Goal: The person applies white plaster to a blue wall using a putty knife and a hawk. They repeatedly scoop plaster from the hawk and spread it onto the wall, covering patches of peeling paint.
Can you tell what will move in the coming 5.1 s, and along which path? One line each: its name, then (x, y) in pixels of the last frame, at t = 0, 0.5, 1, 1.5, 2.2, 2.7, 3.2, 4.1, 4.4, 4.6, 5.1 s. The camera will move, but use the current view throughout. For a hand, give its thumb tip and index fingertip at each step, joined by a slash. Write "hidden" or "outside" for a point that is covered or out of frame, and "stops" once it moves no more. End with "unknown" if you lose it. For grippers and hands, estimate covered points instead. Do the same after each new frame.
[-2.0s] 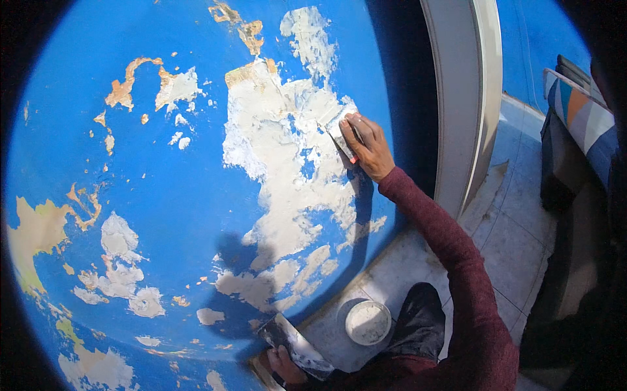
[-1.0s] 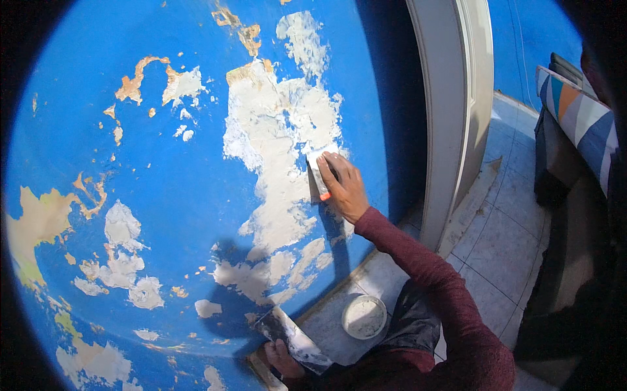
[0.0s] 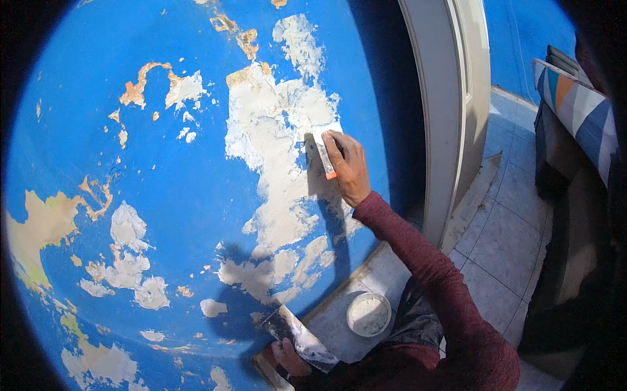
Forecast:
small putty knife with orange grip: (327, 149) (338, 166) (306, 160) (309, 148) (342, 134) (321, 182) (307, 174) (321, 296) (336, 292) (355, 288) (322, 292)
wide rectangular metal plaster hawk: (299, 339) (298, 341) (299, 341) (297, 344) (298, 346) (301, 338) (305, 337) (314, 304) (313, 308) (304, 306) (304, 307)
left hand: (293, 342)/(287, 339) (293, 343)/(285, 340) (289, 343)/(288, 344) (288, 347)/(280, 345) (284, 346)/(283, 346) (290, 341)/(290, 341) (300, 339)/(294, 339) (287, 288)/(294, 284) (288, 294)/(292, 288) (280, 296)/(284, 290) (284, 297)/(285, 290)
right hand: (331, 160)/(326, 134) (345, 176)/(341, 153) (316, 179)/(311, 144) (316, 160)/(312, 133) (344, 158)/(347, 125) (332, 194)/(323, 165) (321, 187)/(307, 160) (341, 306)/(323, 305) (352, 305)/(336, 303) (374, 292)/(355, 290) (346, 298)/(318, 298)

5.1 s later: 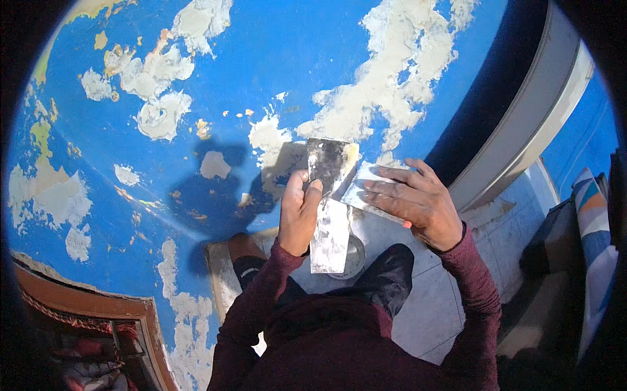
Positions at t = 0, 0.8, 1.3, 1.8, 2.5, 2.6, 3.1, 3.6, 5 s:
small putty knife with orange grip: (374, 193) (378, 204) (438, 144) (508, 8) outside (435, 3) outside outside (411, 19)
wide rectangular metal plaster hawk: (331, 203) (283, 217) (281, 238) (279, 251) (275, 251) (276, 251) (279, 254) (279, 255) (285, 259)
left hand: (318, 182)/(320, 177) (268, 208)/(268, 204) (270, 237)/(270, 236) (275, 240)/(273, 240) (276, 241)/(274, 241) (276, 242)/(274, 241) (274, 246)/(272, 245) (275, 247)/(273, 246) (274, 256)/(273, 249)
right hand: (392, 212)/(369, 197) (387, 211)/(381, 191) (443, 157)/(437, 138) (509, 19)/(505, 2) (435, 17)/outside (436, 24)/outside (461, 6)/outside (432, 22)/outside (415, 43)/(418, 9)

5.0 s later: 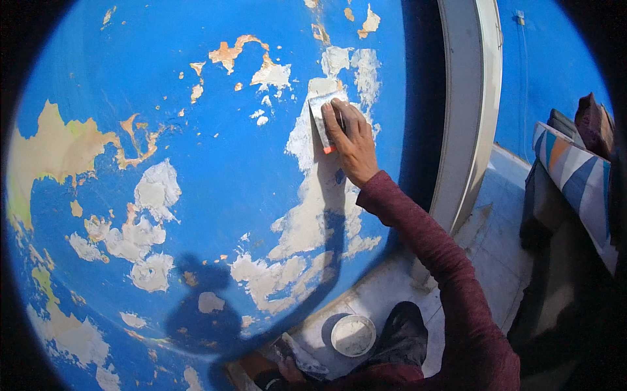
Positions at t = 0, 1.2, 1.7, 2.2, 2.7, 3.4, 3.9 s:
small putty knife with orange grip: (324, 118) (316, 97) (321, 112) (334, 100) (359, 220) (372, 288) (375, 282)
wide rectangular metal plaster hawk: (301, 357) (293, 356) (297, 356) (299, 355) (306, 337) (313, 299) (294, 294)
left hand: (289, 358)/(286, 352) (283, 358)/(278, 356) (288, 356)/(287, 356) (289, 356)/(287, 354) (295, 338)/(294, 335) (289, 288)/(293, 286) (277, 289)/(276, 279)
right hand: (336, 138)/(327, 108) (328, 112)/(317, 81) (331, 125)/(321, 97) (337, 119)/(338, 86) (367, 230)/(356, 208) (379, 297)/(366, 288) (387, 282)/(365, 276)

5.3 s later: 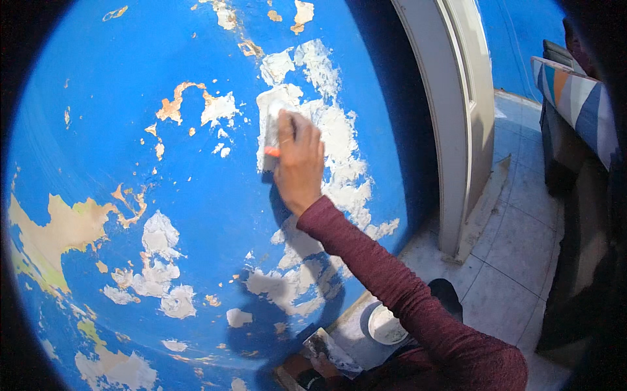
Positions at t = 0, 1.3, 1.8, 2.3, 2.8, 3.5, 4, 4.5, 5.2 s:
small putty knife with orange grip: (275, 130) (293, 137) (283, 118) (308, 147) (295, 147) (305, 125) (304, 112) (305, 171) (414, 300)
wide rectangular metal plaster hawk: (330, 353) (334, 357) (337, 357) (334, 360) (335, 360) (335, 362) (337, 359) (339, 359) (351, 348)
left hand: (321, 355)/(317, 352) (322, 360)/(316, 362) (324, 360)/(322, 361) (323, 361)/(321, 362) (327, 361)/(323, 362) (328, 361)/(325, 363) (328, 362)/(326, 362) (329, 359)/(327, 361) (337, 346)/(342, 344)
right hand: (282, 148)/(288, 110) (302, 152)/(298, 119) (286, 141)/(286, 106) (312, 159)/(301, 132) (308, 163)/(293, 137) (319, 136)/(296, 123) (316, 130)/(300, 103) (320, 182)/(297, 167) (414, 301)/(418, 304)

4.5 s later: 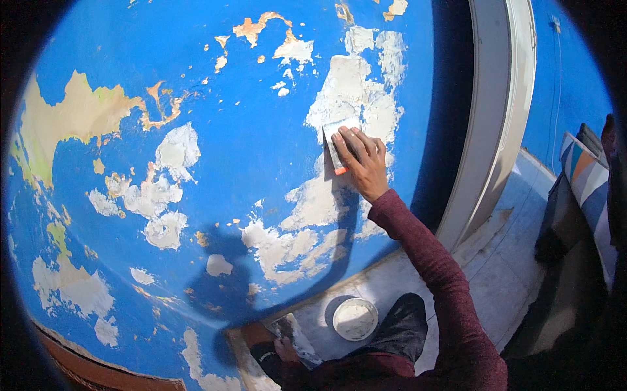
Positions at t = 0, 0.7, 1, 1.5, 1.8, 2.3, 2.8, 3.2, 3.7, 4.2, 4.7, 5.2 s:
small putty knife with orange grip: (340, 143) (386, 305) (365, 312) (362, 312) (367, 305) (378, 289) (348, 247) (346, 246) (333, 244) (347, 110) (283, 54) (275, 85)
wide rectangular metal plaster hawk: (295, 340) (310, 333) (330, 334) (327, 323) (326, 319) (322, 314) (319, 266) (310, 259) (294, 241) (282, 284) (289, 310) (299, 308)
left hand: (286, 337)/(283, 338) (298, 327)/(303, 326) (323, 326)/(326, 327) (312, 311)/(312, 309) (308, 308)/(308, 306) (314, 306)/(313, 302) (300, 253)/(309, 248) (283, 245)/(293, 248) (274, 236)/(274, 230) (270, 283)/(269, 275) (277, 312)/(277, 308) (286, 310)/(286, 308)
right hand: (349, 159)/(336, 136) (386, 305)/(388, 310) (367, 312)/(370, 313) (355, 321)/(358, 319) (354, 319)/(356, 316) (369, 288)/(374, 281) (369, 260)/(368, 243) (358, 260)/(348, 251) (361, 265)/(332, 255) (358, 130)/(344, 103) (298, 65)/(275, 38) (287, 101)/(262, 72)

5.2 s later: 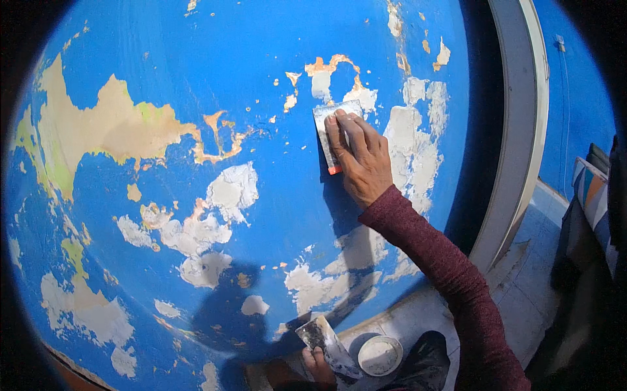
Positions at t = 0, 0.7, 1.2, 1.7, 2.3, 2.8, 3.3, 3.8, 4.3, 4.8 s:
small putty knife with orange grip: (336, 132) (329, 146) (365, 307) (385, 265) (336, 86) (337, 139) (323, 89) (336, 207) (357, 313) (334, 78)
wide rectangular metal plaster hawk: (328, 347) (323, 346) (311, 309) (305, 311) (315, 334) (324, 334) (325, 338) (318, 333) (318, 309) (314, 321)
left hand: (315, 349)/(314, 347) (312, 348)/(312, 344) (297, 308)/(296, 300) (287, 315)/(283, 306) (304, 336)/(302, 332) (312, 336)/(312, 333) (312, 340)/(311, 337) (304, 332)/(303, 328) (298, 306)/(297, 298) (297, 321)/(296, 314)
right hand: (344, 149)/(326, 118) (339, 165)/(320, 132) (389, 314)/(354, 303) (396, 275)/(370, 264) (341, 104)/(336, 68) (352, 149)/(341, 113) (325, 109)/(325, 73) (351, 221)/(330, 195) (375, 322)/(344, 315) (362, 92)/(334, 67)

